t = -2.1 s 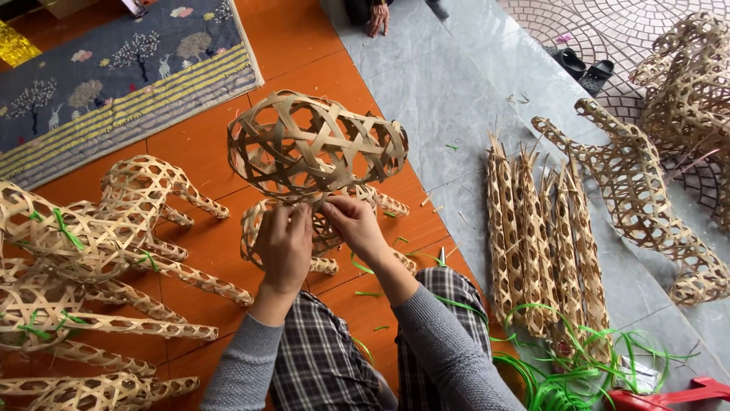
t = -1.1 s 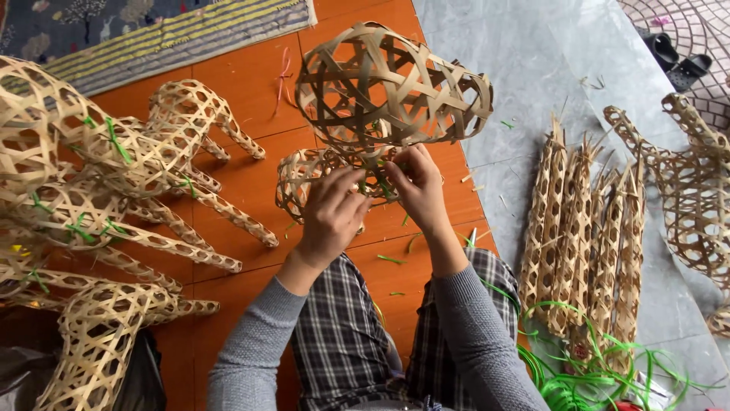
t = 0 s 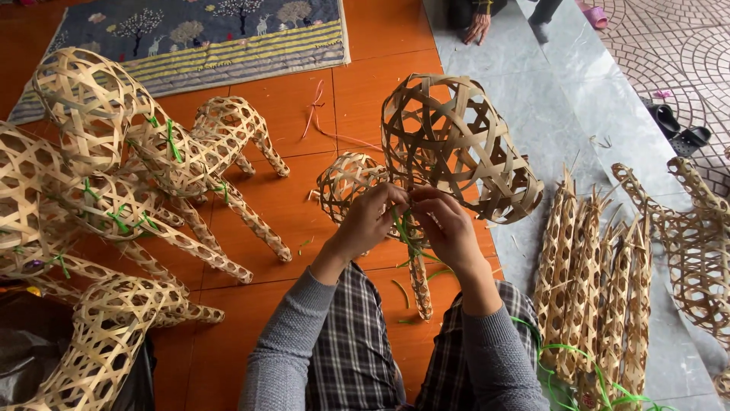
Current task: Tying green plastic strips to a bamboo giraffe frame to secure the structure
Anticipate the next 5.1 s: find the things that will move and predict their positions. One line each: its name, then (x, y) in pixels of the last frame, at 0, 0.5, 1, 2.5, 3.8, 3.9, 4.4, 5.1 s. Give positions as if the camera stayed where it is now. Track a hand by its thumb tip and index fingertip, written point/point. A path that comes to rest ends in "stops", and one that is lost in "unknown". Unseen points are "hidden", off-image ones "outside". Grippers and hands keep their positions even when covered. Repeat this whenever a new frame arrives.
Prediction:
long green plastic strip: (406, 234) (407, 240) (404, 229) (415, 242) (447, 229) (449, 228) (457, 234) (458, 280)
left hand: (409, 208)/(407, 207) (404, 205)/(408, 205) (401, 211)/(407, 207) (411, 221)/(413, 214) (399, 200)/(391, 189) (396, 207)/(394, 194) (400, 209)/(405, 200) (394, 224)/(389, 227)
right hand: (408, 208)/(410, 207) (407, 210)/(401, 193) (411, 216)/(410, 214) (405, 225)/(409, 232) (409, 218)/(402, 214) (410, 217)/(404, 212) (407, 213)/(398, 207) (427, 208)/(439, 225)

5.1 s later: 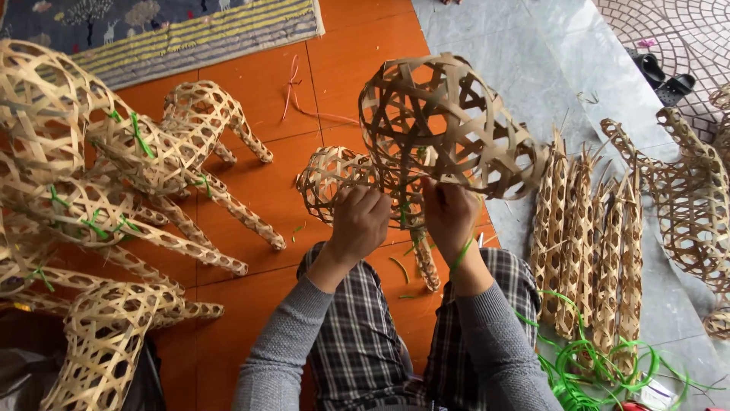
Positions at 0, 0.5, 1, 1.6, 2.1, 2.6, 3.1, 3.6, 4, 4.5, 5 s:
woven bamboo giraffe frame: (405, 166) (411, 166) (415, 157) (394, 157) (413, 154) stops
yellow-handled scissors: (480, 242) (480, 242) (480, 242) (480, 242) (490, 257) (539, 279) (468, 275) (437, 218) (429, 209) (510, 244) hidden
long green plastic strip: (461, 251) (432, 284) (457, 311) (481, 257) (474, 260) (463, 276) (436, 294) (431, 291) (433, 290) (445, 303) (456, 296)
left hand: (390, 200)/(385, 204) (404, 193)/(401, 198) (407, 194)/(405, 196) (384, 175)/(384, 177) (398, 177)/(396, 179) (396, 188)/(397, 198) (390, 189)/(395, 198) (392, 189)/(398, 194) (393, 190)/(399, 193) (395, 197)/(396, 209) (403, 202)/(403, 206)
right hand: (423, 181)/(436, 197) (398, 278)/(382, 265) (511, 271)/(509, 266) (497, 277)/(507, 269) (490, 275)/(506, 264) (538, 291)/(557, 253) (456, 291)/(449, 262) (441, 236)/(423, 203) (437, 216)/(414, 221) (495, 245)/(482, 226) (515, 291)/(516, 284)

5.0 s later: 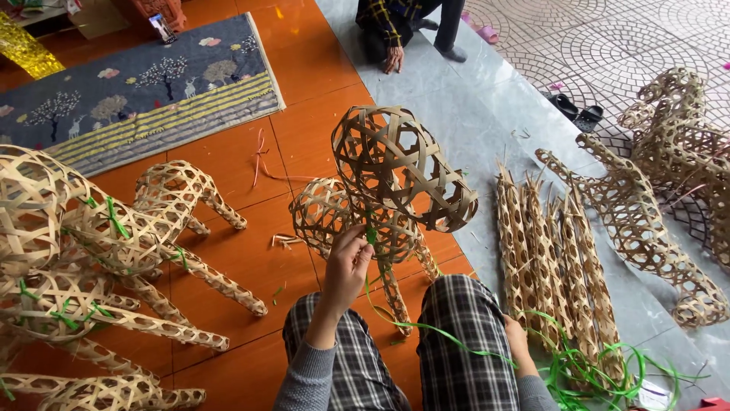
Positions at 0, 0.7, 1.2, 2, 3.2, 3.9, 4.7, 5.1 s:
woven bamboo giraffe frame: (374, 205) (372, 205) (374, 208) (370, 208) (383, 184) (399, 182) (400, 190) (402, 193)
long green plastic strip: (433, 329) (435, 324) (439, 325) (387, 274) (495, 280) (485, 273) (492, 268) (497, 270)
left hand: (370, 247)/(371, 251) (376, 255)/(372, 257) (379, 261)/(374, 261) (377, 261)/(376, 259) (350, 246)/(341, 228) (391, 226)/(368, 211) (378, 249)/(367, 215) (382, 253)/(370, 218)
right hand: (495, 320)/(494, 313) (487, 321)/(485, 316) (508, 264)/(499, 252) (399, 273)/(385, 280) (402, 236)/(408, 228) (407, 232)/(410, 225) (417, 234)/(413, 231) (424, 255)/(417, 239)

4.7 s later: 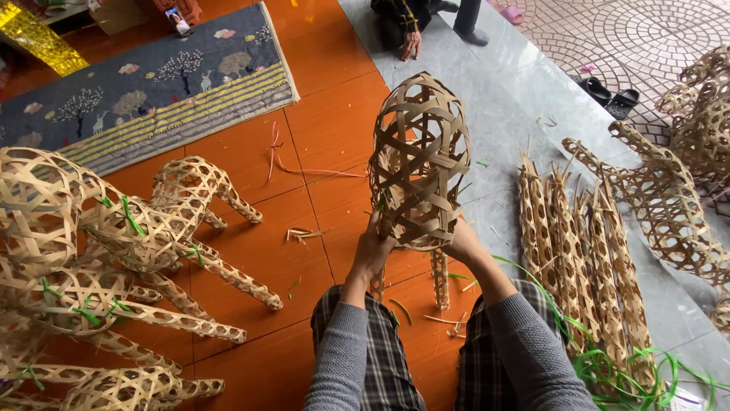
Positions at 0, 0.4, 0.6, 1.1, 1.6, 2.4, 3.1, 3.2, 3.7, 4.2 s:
woven bamboo giraffe frame: (416, 183) (418, 185) (409, 184) (403, 186) (413, 199) (390, 177) (388, 178) stops
long green plastic strip: (513, 265) (519, 266) (524, 266) (515, 273) (518, 268) (503, 280) (510, 276) (509, 274) (486, 264) (490, 278)
left hand: (393, 243)/(381, 208) (397, 249)/(385, 212) (402, 235)/(374, 205) (389, 258)/(383, 252) (395, 259)/(390, 247) (395, 222)/(393, 219) (394, 226)/(397, 216) (394, 225)/(397, 215) (390, 227)/(395, 217) (388, 227)/(396, 219)
right hand: (434, 228)/(430, 225) (441, 249)/(434, 232) (423, 253)/(424, 215) (428, 257)/(434, 228) (424, 241)/(428, 225) (412, 259)/(426, 254) (445, 240)/(439, 234) (446, 239)/(442, 234) (421, 240)/(419, 244) (417, 226)/(423, 222)

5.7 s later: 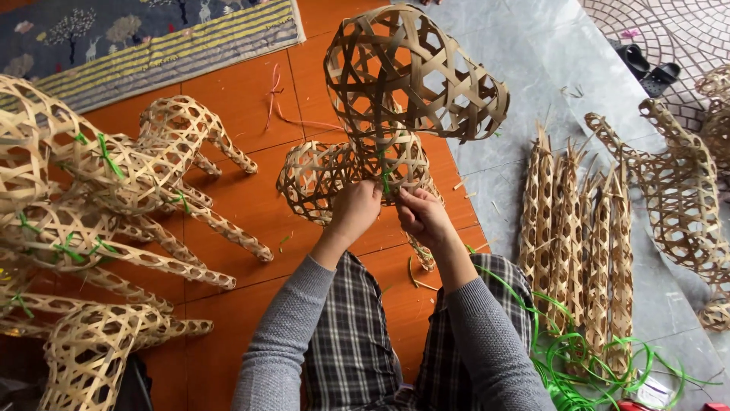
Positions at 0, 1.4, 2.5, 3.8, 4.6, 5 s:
woven bamboo giraffe frame: (382, 137) (373, 150) (384, 145) (387, 143) (386, 148) (381, 150)
long green plastic strip: (485, 271) (478, 261) (491, 272) (405, 233) (395, 236) (403, 232)
left hand: (379, 189)/(379, 205) (373, 215)/(377, 219) (392, 199)/(391, 202) (393, 212)/(391, 213) (378, 204)/(381, 209) (398, 216)/(395, 229)
right hand: (400, 189)/(404, 197) (401, 187)/(402, 196) (413, 210)/(411, 216) (396, 217)/(400, 210) (412, 205)/(417, 209) (415, 200)/(421, 203)

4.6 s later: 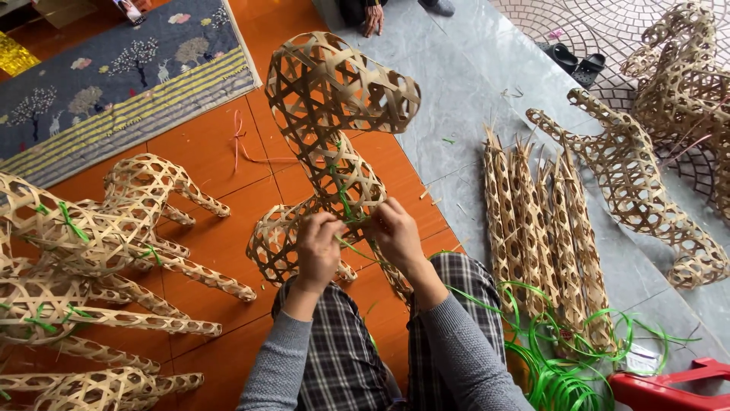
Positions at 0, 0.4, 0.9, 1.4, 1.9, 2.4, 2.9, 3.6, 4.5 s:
long green plastic strip: (359, 251) (364, 247) (349, 236) (350, 207) (362, 236) (370, 234) (415, 222) (424, 229) (432, 250)
left hand: (338, 224)/(341, 229) (355, 232)/(355, 245) (349, 225)/(354, 239) (346, 229)/(350, 219) (348, 231)/(357, 218) (359, 229)/(358, 229) (354, 230)/(360, 226) (354, 221)/(358, 220) (343, 230)/(341, 209)
right hand: (370, 220)/(375, 223) (372, 215)/(378, 216) (360, 221)/(359, 226) (365, 239)/(357, 222) (348, 247)/(357, 249) (399, 205)/(396, 202) (369, 225)/(360, 214) (354, 229)/(352, 227) (351, 229)/(350, 226)

